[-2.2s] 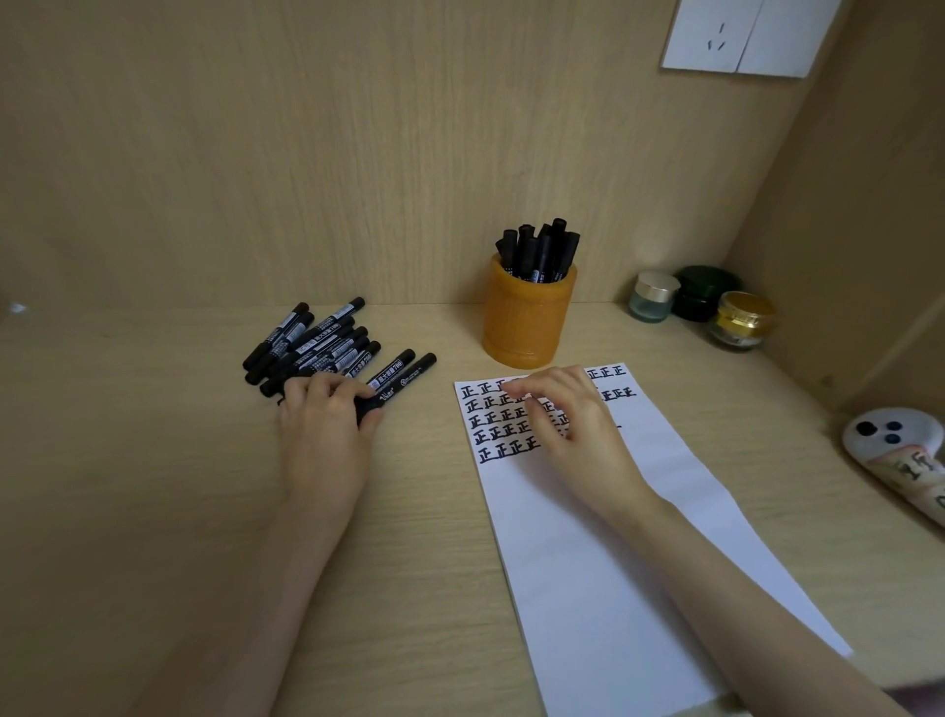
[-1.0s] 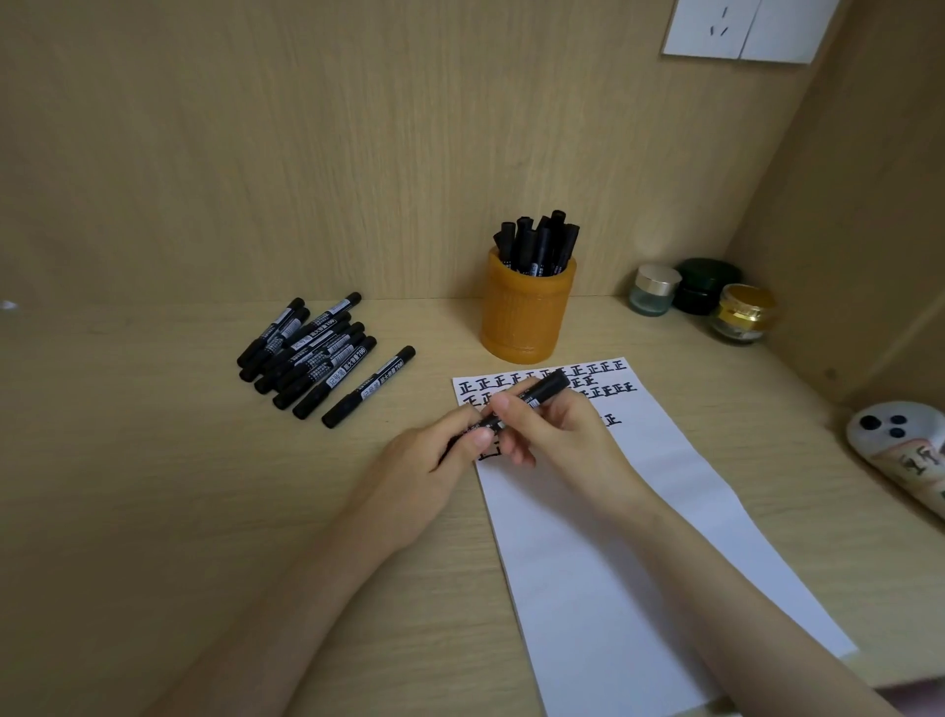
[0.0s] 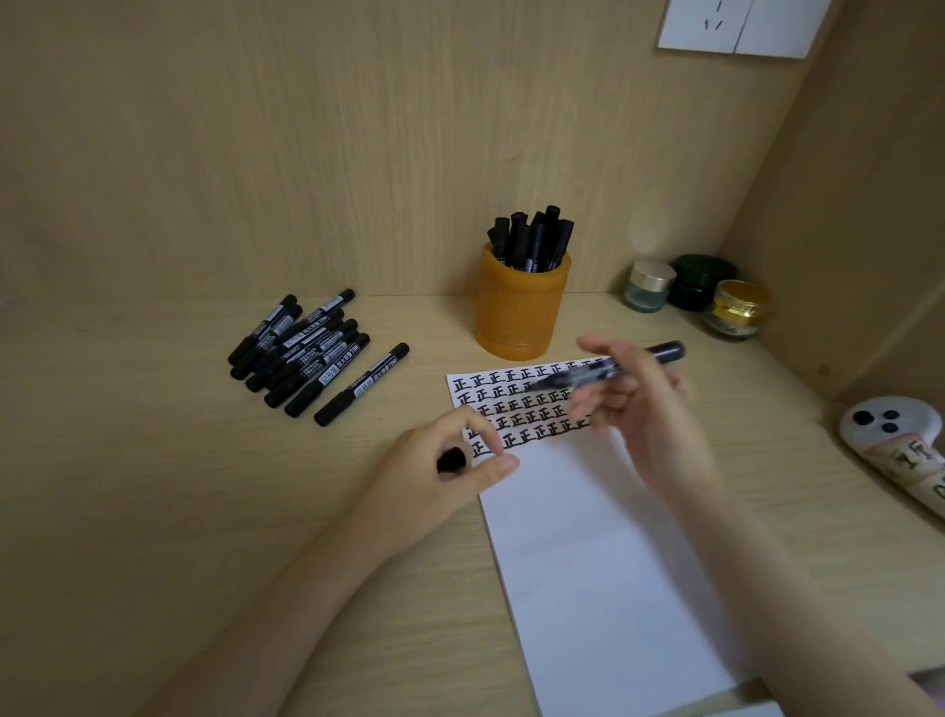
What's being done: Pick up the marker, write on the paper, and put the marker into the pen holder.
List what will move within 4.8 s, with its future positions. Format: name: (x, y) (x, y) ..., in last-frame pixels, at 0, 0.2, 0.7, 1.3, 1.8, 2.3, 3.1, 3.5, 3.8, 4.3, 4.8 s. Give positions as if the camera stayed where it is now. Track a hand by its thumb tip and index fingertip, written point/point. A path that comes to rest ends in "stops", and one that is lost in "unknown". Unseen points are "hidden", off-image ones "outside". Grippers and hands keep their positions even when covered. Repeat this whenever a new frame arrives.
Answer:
black marker: (608, 367) (674, 367) (691, 383) (682, 387) (688, 388) (689, 388) (687, 388) (691, 389) (692, 387) (678, 376) (597, 413)
left hand: (520, 459)/(505, 455) (539, 524)/(526, 507) (537, 530)/(526, 511) (535, 529)/(524, 510) (536, 531)/(523, 511) (536, 530)/(523, 510) (535, 531)/(520, 509) (535, 529)/(522, 507) (533, 529)/(520, 511) (498, 467)/(518, 436) (517, 477)/(502, 432)
right hand: (608, 339)/(575, 349) (637, 349)/(639, 364) (645, 367)/(663, 397) (643, 376)/(661, 397) (648, 375)/(663, 396) (652, 383)/(666, 396) (650, 386)/(667, 400) (653, 384)/(668, 399) (655, 383)/(672, 399) (651, 342)/(642, 370) (564, 383)/(597, 415)

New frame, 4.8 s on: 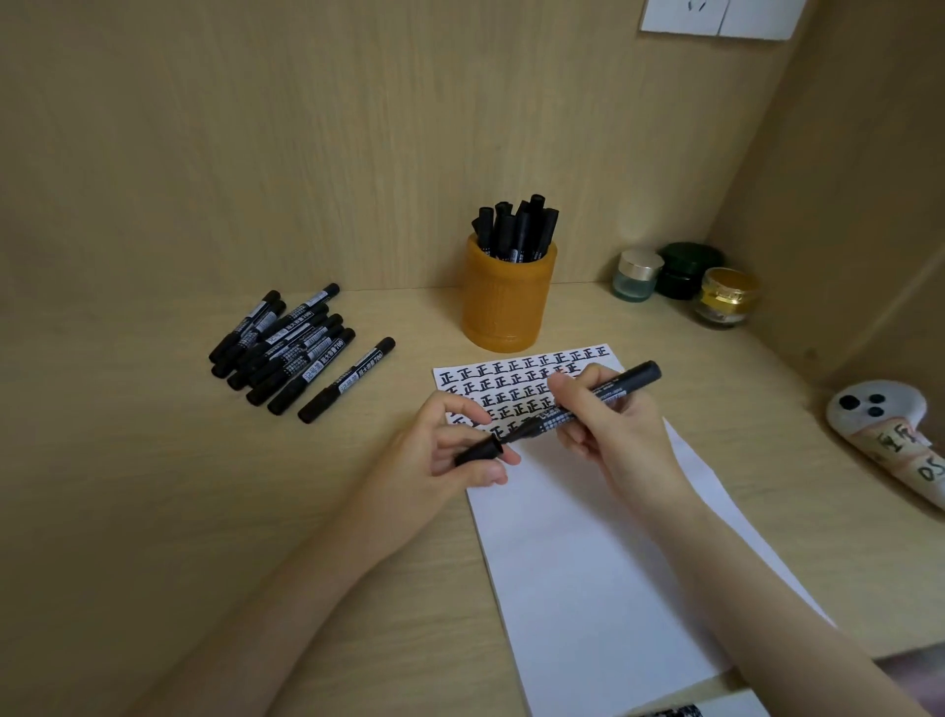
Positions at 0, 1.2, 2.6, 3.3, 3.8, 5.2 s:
black marker: (583, 404) (524, 399) (520, 221) (513, 232) hidden hidden
black marker: (347, 380) (347, 380) (347, 380) (347, 380) (355, 379) (497, 408)
left hand: (504, 470)/(487, 425) (487, 433)/(484, 424) (422, 386)/(440, 396) (397, 383)/(410, 377) (358, 403)/(349, 363) (485, 427)/(491, 439)
right hand: (550, 374)/(584, 405) (497, 373)/(514, 406) (524, 212)/(527, 167) (520, 248)/(516, 198) (534, 331)/(515, 310) (495, 374)/(495, 399)

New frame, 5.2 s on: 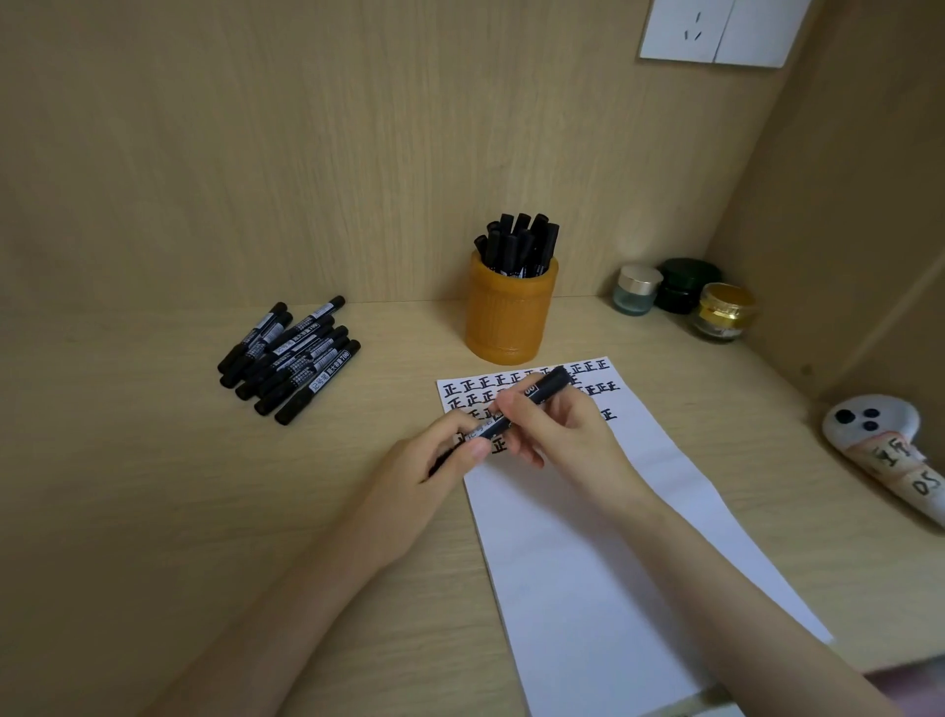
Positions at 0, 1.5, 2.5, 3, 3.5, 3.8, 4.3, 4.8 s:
black marker: (501, 420) (685, 382) (683, 383) (683, 382) (682, 383) (687, 384) (688, 383) (701, 367)
left hand: (488, 438)/(494, 451) (522, 516)/(517, 496) (523, 514)/(517, 495) (522, 516)/(519, 497) (521, 516)/(516, 496) (522, 514)/(521, 495) (521, 514)/(519, 495) (481, 456)/(509, 446)
right hand: (498, 387)/(498, 412) (637, 370)/(646, 394) (640, 377)/(649, 394) (644, 376)/(651, 394) (638, 380)/(649, 395) (644, 380)/(652, 394) (648, 380)/(655, 391) (660, 332)/(660, 366)

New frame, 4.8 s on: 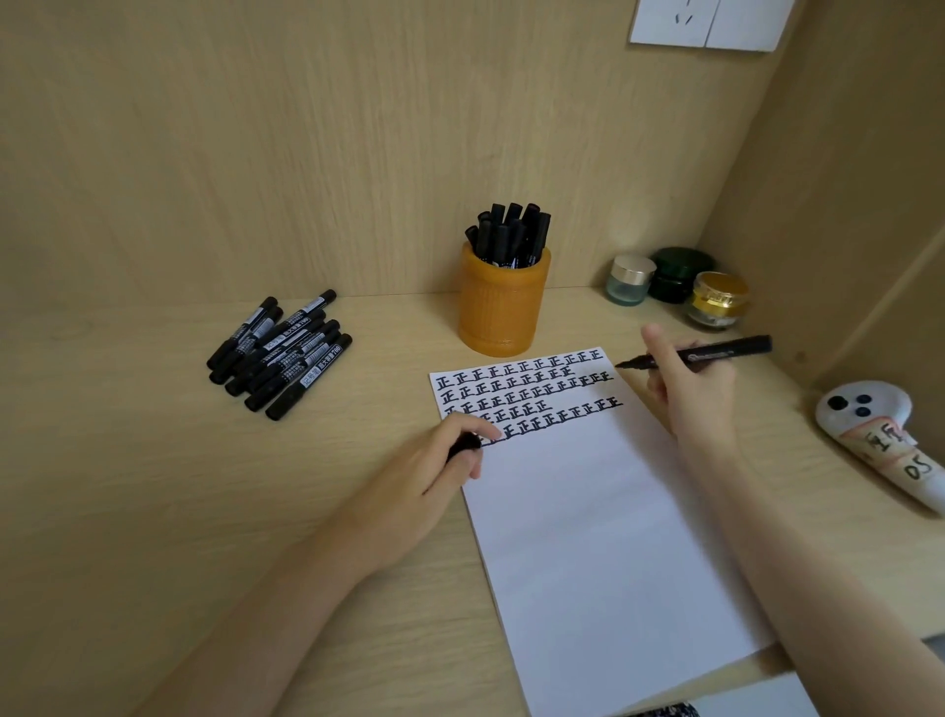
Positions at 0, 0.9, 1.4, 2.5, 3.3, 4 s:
black marker: (694, 355) (535, 412) (521, 403) (518, 314) (522, 233) (510, 233)
left hand: (475, 448)/(503, 437) (492, 458)/(480, 435) (483, 446)/(472, 433) (457, 396)/(463, 392) (457, 411)/(463, 412) (437, 408)/(443, 400)
right hand: (654, 321)/(653, 355) (498, 397)/(522, 422) (483, 387)/(510, 419) (507, 314)/(520, 284) (529, 222)/(528, 180) (508, 231)/(509, 196)

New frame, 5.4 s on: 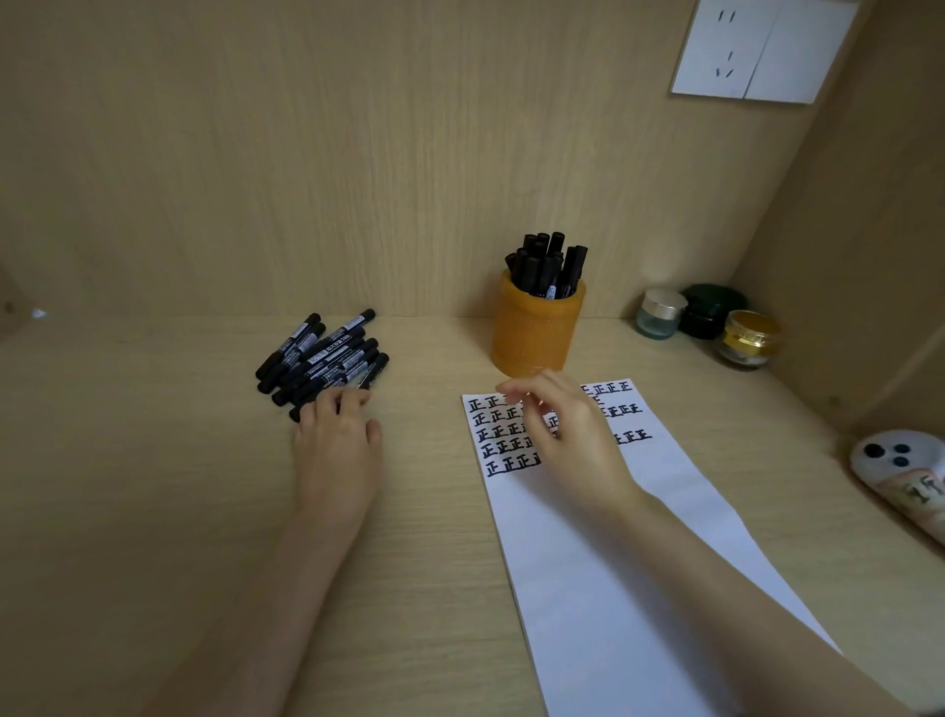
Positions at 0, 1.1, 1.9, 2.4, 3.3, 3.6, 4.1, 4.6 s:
black marker: (354, 387) (512, 424) (527, 437) (533, 439) (696, 403) (712, 399) stops
left hand: (366, 419)/(361, 392) (501, 439)/(506, 462) (510, 451)/(517, 471) (516, 456)/(524, 473) (548, 543)/(547, 512) (548, 546)/(548, 519) stops
right hand: (529, 402)/(498, 389) (511, 402)/(515, 416) (531, 412)/(527, 424) (538, 419)/(532, 427) (659, 376)/(651, 397) (667, 381)/(672, 411) (680, 395)/(687, 410) (674, 393)/(681, 411)

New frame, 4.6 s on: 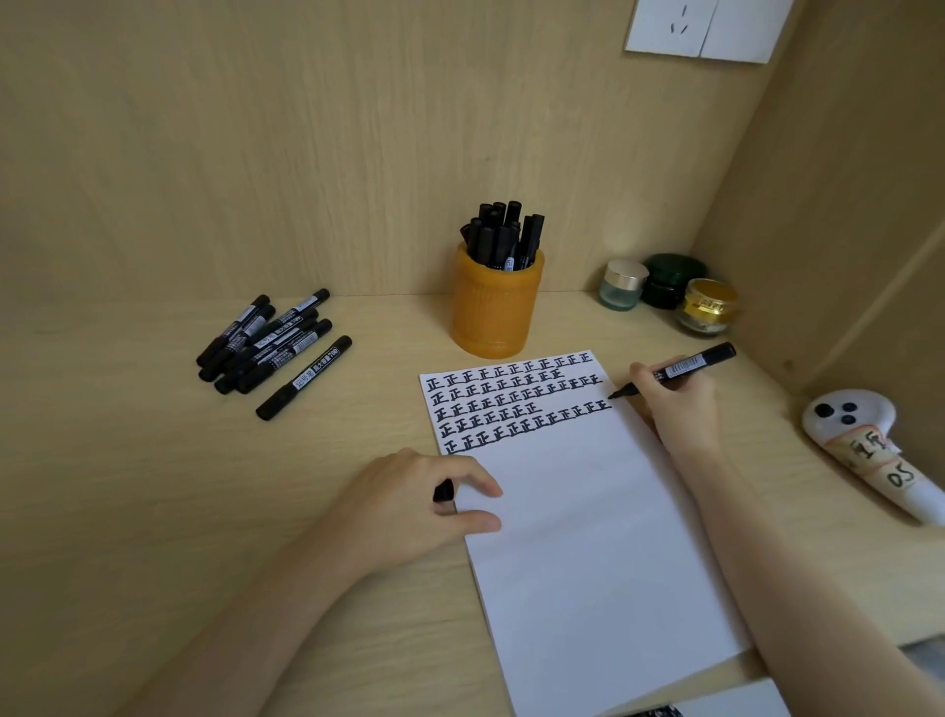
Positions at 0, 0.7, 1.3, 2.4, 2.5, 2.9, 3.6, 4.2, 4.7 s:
black marker: (673, 371) (680, 373) (679, 373) (687, 374) (690, 373) (657, 356) (550, 404) (510, 412) (501, 410)
left hand: (506, 525)/(504, 498) (507, 525)/(504, 496) (507, 525)/(506, 499) (507, 523)/(505, 496) (507, 523)/(505, 496) (490, 493)/(500, 479) (476, 466)/(480, 416) (466, 446)/(456, 434) (464, 439)/(458, 425)
right hand: (634, 363)/(641, 380) (642, 374)/(652, 383) (642, 366)/(649, 381) (650, 372)/(658, 384) (654, 371)/(663, 382) (635, 325)/(625, 358) (519, 375)/(550, 409) (486, 388)/(505, 413) (470, 385)/(496, 424)

